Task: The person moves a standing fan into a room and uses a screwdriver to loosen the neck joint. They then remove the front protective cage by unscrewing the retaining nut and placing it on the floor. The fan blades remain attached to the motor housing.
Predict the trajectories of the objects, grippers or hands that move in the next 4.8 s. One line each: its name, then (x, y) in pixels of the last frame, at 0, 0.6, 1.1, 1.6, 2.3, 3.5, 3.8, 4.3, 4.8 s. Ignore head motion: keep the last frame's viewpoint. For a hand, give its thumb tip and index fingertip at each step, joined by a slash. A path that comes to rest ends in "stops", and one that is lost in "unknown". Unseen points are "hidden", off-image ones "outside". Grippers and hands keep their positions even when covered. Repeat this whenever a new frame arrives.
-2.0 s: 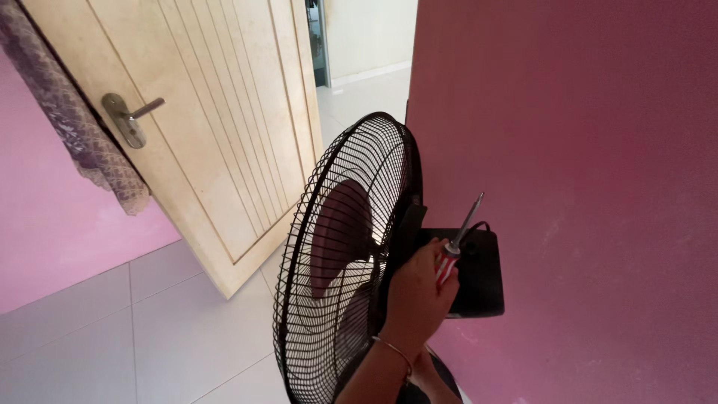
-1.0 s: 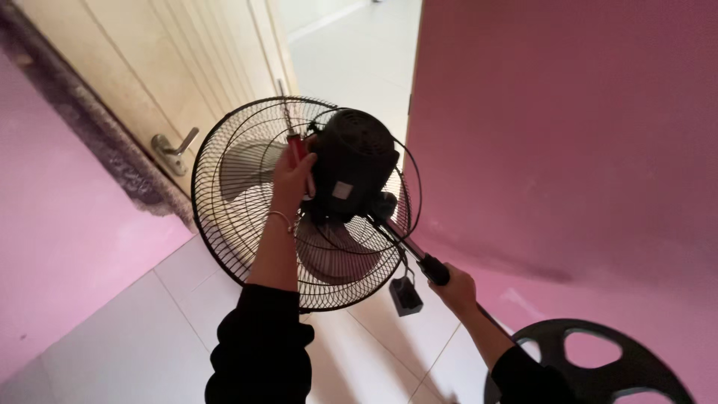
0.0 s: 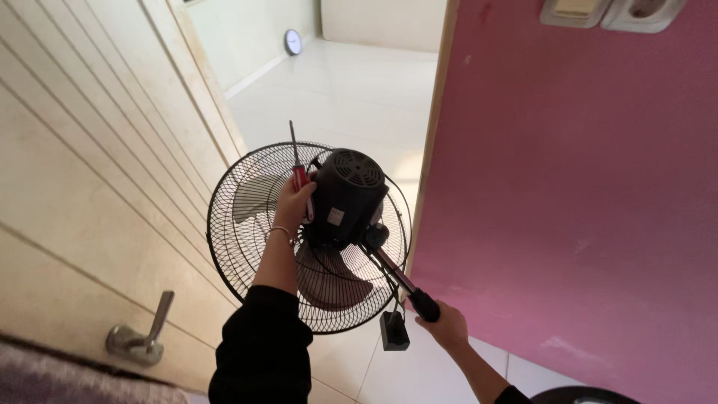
black standing fan with grey blades: (348, 241) (344, 203) (353, 179) (364, 166) (384, 155) (403, 141) (407, 126) (413, 107) (405, 95)
red-and-white handled screwdriver: (300, 172) (312, 140) (329, 120) (347, 118) (373, 113) (405, 105) (406, 90) (404, 76) (391, 68)
left hand: (314, 184)/(315, 174) (322, 153)/(325, 146) (336, 132)/(340, 127) (352, 126)/(353, 123) (377, 120)/(380, 117) (406, 111)/(410, 111) (408, 97)/(411, 95) (407, 80)/(410, 78) (394, 72)/(396, 70)
right hand: (416, 320)/(427, 311) (389, 283)/(403, 278) (385, 252)/(397, 253) (387, 227)/(398, 227) (392, 208)/(402, 211) (394, 185)/(402, 188) (401, 168)/(409, 171) (418, 145)/(426, 146) (420, 127)/(428, 128)

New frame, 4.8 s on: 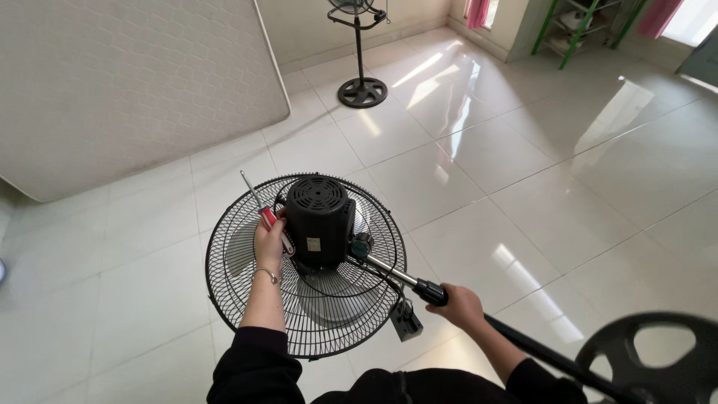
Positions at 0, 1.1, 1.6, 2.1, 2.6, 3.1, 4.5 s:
black standing fan with grey blades: (342, 256) (321, 169) (301, 134) (286, 95) (267, 82) (229, 86) (216, 104)
red-and-white handled screwdriver: (266, 213) (260, 131) (246, 93) (238, 46) (219, 34) (183, 26) (208, 60)
left hand: (280, 220)/(280, 211) (274, 131)/(271, 127) (259, 97)/(256, 94) (249, 48)/(246, 45) (230, 36)/(226, 34) (195, 29)/(188, 23) (210, 63)/(205, 58)
right hand: (425, 308)/(438, 297) (390, 182)/(398, 176) (359, 149)/(366, 145) (337, 105)/(344, 103) (315, 84)/(320, 82) (269, 96)/(275, 93) (233, 131)/(234, 128)

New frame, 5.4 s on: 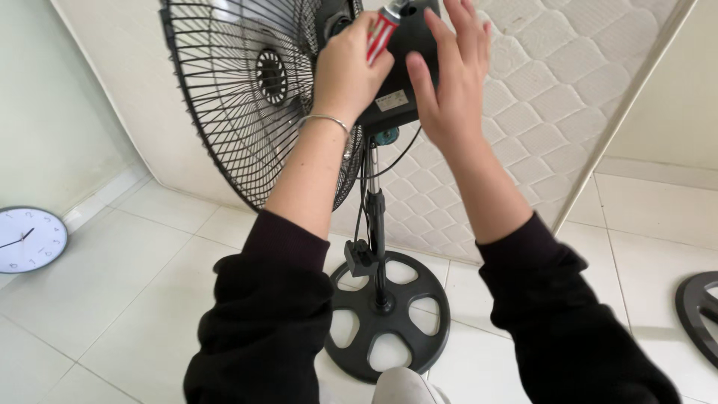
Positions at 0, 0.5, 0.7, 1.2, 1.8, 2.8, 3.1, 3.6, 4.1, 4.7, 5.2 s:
black standing fan with grey blades: (365, 146) (372, 150) (369, 153) (369, 153) (361, 145) (336, 153) (320, 160) (324, 159) (332, 156) (339, 174) (323, 175)
red-and-white handled screwdriver: (385, 25) (410, 51) (432, 75) (406, 181) (385, 183) (370, 187) (352, 190) (369, 219) (356, 216) (365, 243) (394, 213)
left hand: (387, 51)/(379, 21) (419, 70)/(399, 14) (428, 93)/(408, 36) (369, 216)/(360, 213) (374, 200)/(372, 178) (365, 200)/(356, 188) (327, 189)/(336, 193) (325, 186)/(329, 185) (355, 170)/(354, 172) (350, 183)/(342, 185) (332, 203)/(320, 193)
right hand: (416, 59)/(434, 17) (428, 18)/(417, 22) (450, 38)/(440, 41) (387, 174)/(394, 167) (367, 181)/(375, 166) (353, 185)/(355, 169) (337, 190)/(333, 173) (356, 209)/(361, 195) (343, 227)/(356, 207) (338, 220)/(347, 202) (400, 190)/(390, 189)

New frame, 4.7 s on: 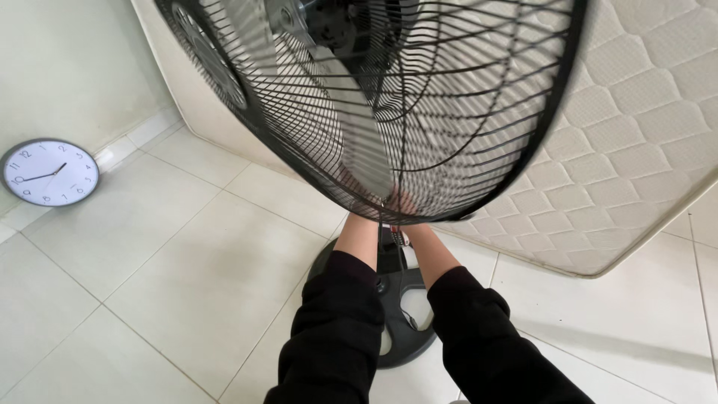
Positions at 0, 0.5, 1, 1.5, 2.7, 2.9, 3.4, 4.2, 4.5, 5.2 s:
black standing fan with grey blades: (381, 146) (363, 147) (338, 160) (338, 160) (352, 137) (349, 142) (340, 137) (336, 124) (301, 142) (257, 146)
red-and-white handled screwdriver: (398, 224) (438, 199) (396, 339) (289, 272) (272, 259) (266, 250) (270, 251) (266, 225) (234, 205) (228, 167)
left hand: (395, 162)/(384, 162) (369, 181)/(356, 167) (359, 334)/(354, 295) (321, 290)/(310, 276) (292, 271)/(294, 266) (286, 262)/(289, 257) (289, 260)/(290, 253) (279, 240)/(288, 231) (245, 220)/(255, 198) (217, 195)/(240, 163)
right hand: (372, 195)/(384, 175) (450, 173)/(438, 169) (400, 332)/(380, 334) (328, 269)/(309, 247) (347, 181)/(357, 168) (349, 181)/(359, 168) (352, 179)/(361, 167) (357, 200)/(362, 189) (350, 224)/(351, 210) (216, 55)/outside

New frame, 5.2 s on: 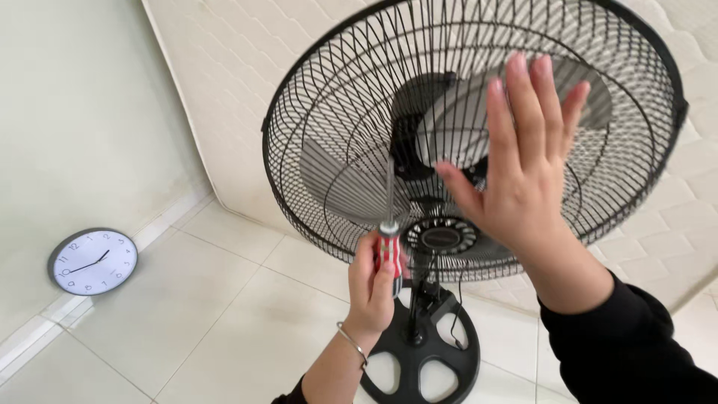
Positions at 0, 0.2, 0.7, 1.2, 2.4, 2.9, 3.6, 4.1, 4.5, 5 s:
black standing fan with grey blades: (432, 219) (432, 233) (417, 230) (417, 230) (417, 221) (393, 216) (388, 217) (383, 223) stops
red-and-white handled screwdriver: (389, 236) (383, 240) (373, 319) (431, 328) (431, 292) (403, 282) (391, 283) (417, 290) (435, 325) (436, 350)
left hand: (388, 259)/(392, 232) (389, 269)/(385, 238) (384, 339)/(373, 313) (426, 363)/(418, 334) (415, 262)/(402, 242) (389, 260)/(377, 255) (384, 258)/(376, 256) (396, 306)/(378, 285) (437, 367)/(420, 338) (448, 391)/(435, 363)
right hand: (437, 161)/(493, 84) (440, 167)/(484, 96) (451, 292)/(456, 254) (419, 344)/(411, 332) (418, 293)/(418, 278) (393, 285)/(392, 270) (381, 291)/(382, 284) (402, 297)/(401, 297) (423, 326)/(418, 327) (445, 371)/(428, 358)

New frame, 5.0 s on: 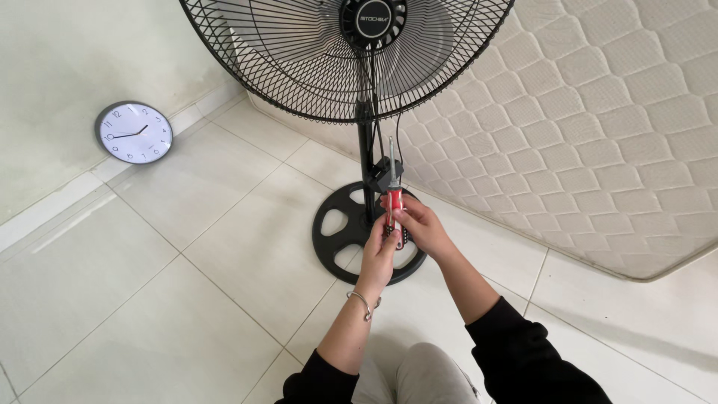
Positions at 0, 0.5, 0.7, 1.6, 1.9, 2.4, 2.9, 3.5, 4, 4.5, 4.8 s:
black standing fan with grey blades: (366, 84) (366, 84) (366, 84) (385, 87) (403, 82) (429, 83) (406, 65) stops
red-and-white handled screwdriver: (394, 196) (375, 200) (357, 199) (351, 125) (360, 126) (375, 134) (358, 135) (365, 153) (420, 138) (415, 144) (390, 199)
left hand: (398, 231)/(394, 212) (375, 229)/(380, 210) (369, 216)/(365, 205) (360, 131)/(353, 129) (365, 130)/(359, 122) (374, 145)/(370, 133) (357, 147)/(354, 137) (364, 184)/(355, 155) (384, 177)/(382, 148) (379, 158)/(378, 163) (359, 186)/(357, 174)
right hand: (396, 210)/(385, 202) (393, 187)/(392, 172) (382, 161)/(403, 133) (382, 144)/(391, 134) (402, 148)/(415, 135) (415, 147)/(426, 139) (395, 163)/(421, 142) (351, 171)/(357, 152) (412, 154)/(412, 139) (409, 161)/(410, 149) (385, 211)/(387, 204)

